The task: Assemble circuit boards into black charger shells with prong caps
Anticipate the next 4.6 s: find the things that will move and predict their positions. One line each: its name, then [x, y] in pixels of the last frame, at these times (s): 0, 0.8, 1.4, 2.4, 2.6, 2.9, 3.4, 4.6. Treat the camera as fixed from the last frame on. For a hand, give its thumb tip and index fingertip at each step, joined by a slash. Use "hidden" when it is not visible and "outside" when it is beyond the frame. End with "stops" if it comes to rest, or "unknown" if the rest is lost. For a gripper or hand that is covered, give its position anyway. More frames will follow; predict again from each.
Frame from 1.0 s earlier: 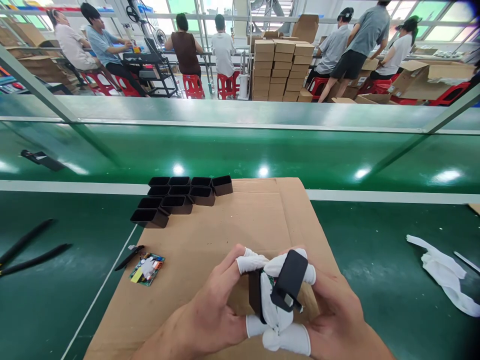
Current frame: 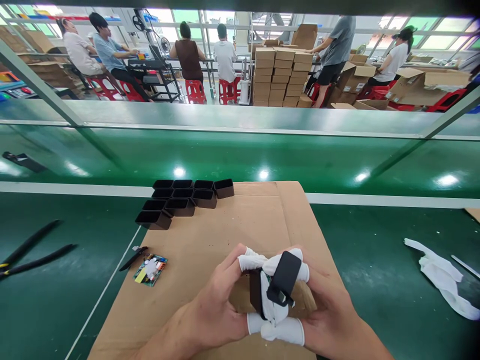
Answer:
black charger shell: [257, 292] [257, 304] [262, 281] [265, 266] [269, 274] [270, 275] [272, 278] [276, 272]
circuit board with white paste and prong cap: [275, 295] [255, 281] [265, 250] [272, 240] [267, 242] [268, 240] [267, 239] [277, 260]
left hand: [273, 317]/[274, 275] [261, 336]/[268, 261] [273, 320]/[261, 254] [268, 291]/[249, 267] [276, 307]/[251, 274] [281, 304]/[261, 276] [281, 313]/[259, 273] [251, 284]/[257, 272]
right hand: [261, 332]/[260, 269] [262, 311]/[257, 274] [272, 293]/[261, 251] [281, 259]/[273, 241] [280, 252]/[271, 245] [277, 256]/[271, 250] [277, 262]/[277, 254] [278, 277]/[278, 262]

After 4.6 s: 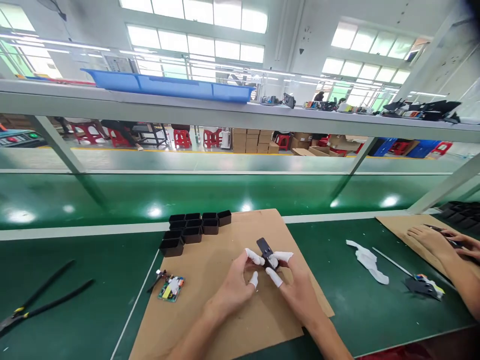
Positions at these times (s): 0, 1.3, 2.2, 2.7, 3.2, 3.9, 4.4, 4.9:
black charger shell: [271, 264] [276, 308] [277, 318] [269, 321] [278, 320] [280, 318] [277, 315] [279, 314]
circuit board with white paste and prong cap: [270, 256] [276, 296] [276, 304] [266, 307] [279, 287] [280, 285] [276, 297] [279, 299]
left hand: [256, 277]/[259, 266] [250, 257]/[248, 259] [253, 260]/[251, 263] [254, 260]/[251, 264] stops
right hand: [272, 265]/[271, 258] [290, 324]/[280, 306] [288, 334]/[281, 316] [281, 338]/[272, 322] [288, 328]/[283, 312] [294, 330]/[287, 310] [290, 328]/[279, 309] [289, 331]/[279, 311]

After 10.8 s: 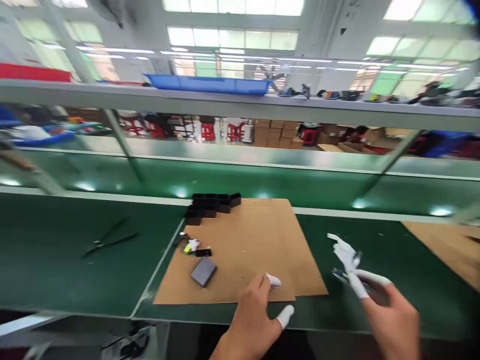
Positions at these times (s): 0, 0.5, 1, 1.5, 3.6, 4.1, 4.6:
black charger shell: [193, 217] [193, 217] [193, 217] [193, 217] [254, 236] [256, 241] [254, 241]
circuit board with white paste and prong cap: hidden [320, 268] [239, 257] [257, 238] [284, 241] [274, 242] [264, 244]
thin metal strip: hidden [357, 258] [357, 269] stops
left hand: [278, 302]/[276, 283] [336, 271]/[325, 264] [244, 249]/[247, 256] [218, 235]/[211, 231] [257, 240]/[254, 229] [254, 241]/[251, 249] [255, 241]/[252, 250]

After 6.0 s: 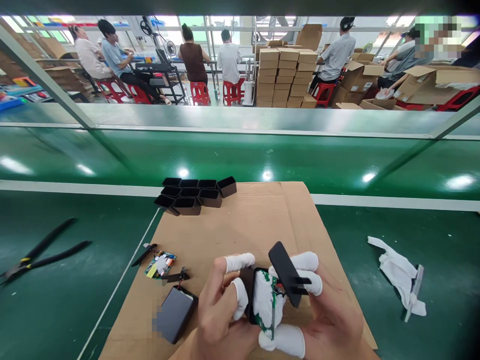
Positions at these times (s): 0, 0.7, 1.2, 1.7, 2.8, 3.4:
black charger shell: [251, 295] [251, 294] [259, 295] [245, 295] [260, 264] [280, 279]
circuit board with white paste and prong cap: [269, 302] [268, 299] [257, 289] [256, 261] [265, 238] [280, 269]
left hand: [252, 285]/[252, 311] [251, 285]/[255, 314] [279, 314]/[254, 269] [249, 263]/[241, 251] [261, 288]/[245, 251] [274, 292]/[255, 249]
right hand: [263, 329]/[277, 292] [259, 325]/[269, 287] [264, 319]/[266, 268] unknown

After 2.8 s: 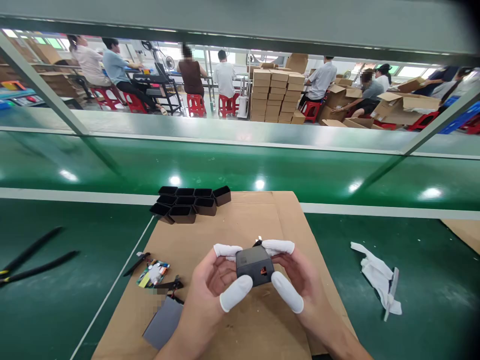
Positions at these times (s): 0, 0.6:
black charger shell: [254, 267] [272, 275]
circuit board with white paste and prong cap: [259, 243] [271, 267]
left hand: [255, 288]/[241, 256] [267, 288]/[250, 250]
right hand: [270, 272]/[266, 249] [295, 288]/[295, 242]

